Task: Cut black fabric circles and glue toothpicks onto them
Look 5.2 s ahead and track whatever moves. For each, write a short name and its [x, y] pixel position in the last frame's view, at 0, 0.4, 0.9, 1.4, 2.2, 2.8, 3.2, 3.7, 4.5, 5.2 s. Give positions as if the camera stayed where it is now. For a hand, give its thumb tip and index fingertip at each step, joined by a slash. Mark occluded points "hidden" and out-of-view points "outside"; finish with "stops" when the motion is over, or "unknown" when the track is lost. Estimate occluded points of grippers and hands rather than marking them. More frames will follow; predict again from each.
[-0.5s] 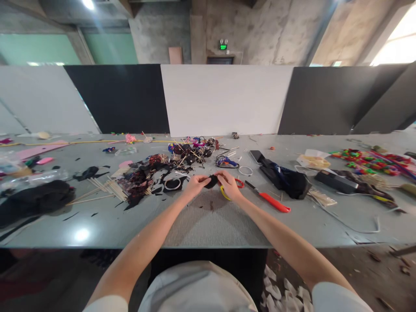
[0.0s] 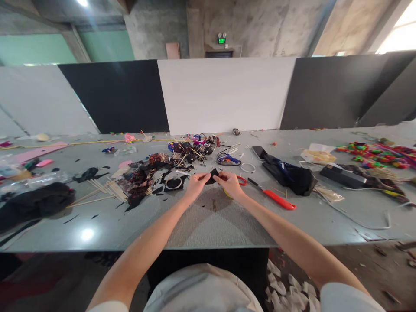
left hand: [211, 175]/[212, 178] [213, 178]/[212, 178] [212, 177]/[212, 178] [211, 177]/[211, 176] [210, 178]/[212, 178] [214, 182]/[212, 177] [213, 183]/[212, 176] [213, 189]/[213, 186] [215, 184]/[213, 181] [212, 177]/[212, 178]
right hand: [214, 177]/[218, 182] [215, 175]/[217, 178] [215, 176]/[216, 178] [217, 175]/[215, 174] [219, 180]/[213, 180] [216, 177]/[214, 179] [215, 177]/[215, 173] [212, 182]/[211, 175] [214, 179]/[215, 181] [226, 186]/[233, 182]

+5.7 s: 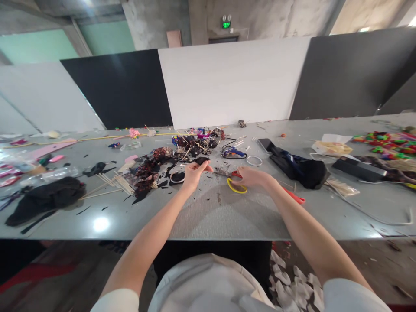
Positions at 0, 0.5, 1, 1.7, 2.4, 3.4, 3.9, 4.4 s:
scissors with red and yellow handles: [230, 177] [237, 164] [227, 172] stops
right hand: [232, 183]/[239, 178] [235, 171]/[237, 169] [224, 177]/[232, 175] [223, 180]/[229, 177] stops

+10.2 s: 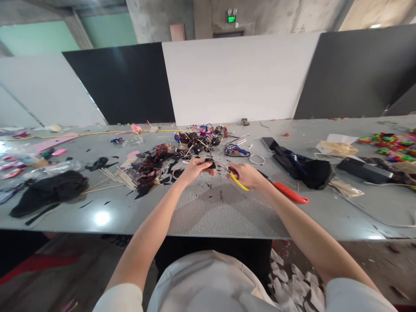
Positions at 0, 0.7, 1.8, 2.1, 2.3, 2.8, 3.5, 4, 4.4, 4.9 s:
small black fabric piece: [211, 165] [211, 166] [211, 171] stops
left hand: [212, 163]/[213, 170] [212, 164]/[214, 171] [214, 170]/[214, 176] stops

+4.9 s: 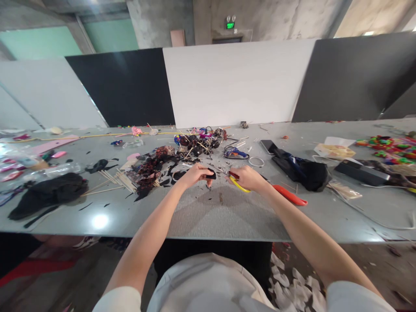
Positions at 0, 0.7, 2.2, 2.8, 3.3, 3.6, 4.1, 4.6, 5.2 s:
small black fabric piece: [212, 175] [211, 165] [206, 161] [206, 160] [206, 159] [207, 158] [217, 166] stops
scissors with red and yellow handles: [230, 175] [229, 173] [222, 174] [223, 174] [223, 174] [226, 172] [232, 164] stops
left hand: [214, 174]/[212, 180] [212, 163]/[213, 173] [209, 160]/[212, 168] [209, 158]/[211, 164] [208, 158]/[210, 164] [207, 157]/[210, 165] [218, 166]/[221, 173] stops
right hand: [227, 177]/[233, 179] [225, 176]/[230, 175] [215, 178]/[224, 176] [217, 178]/[225, 178] [218, 178]/[225, 178] [219, 173]/[226, 176] [221, 170]/[228, 167] stops

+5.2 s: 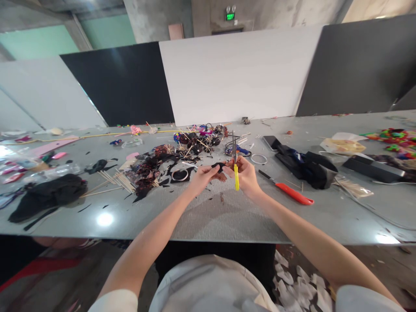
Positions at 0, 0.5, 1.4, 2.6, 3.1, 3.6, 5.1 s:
small black fabric piece: [219, 166] [218, 166] [218, 168] [218, 172] stops
right hand: [224, 168]/[231, 164] [222, 170]/[231, 165] [223, 168]/[232, 164] [233, 174]/[240, 171] [234, 174]/[242, 173] stops

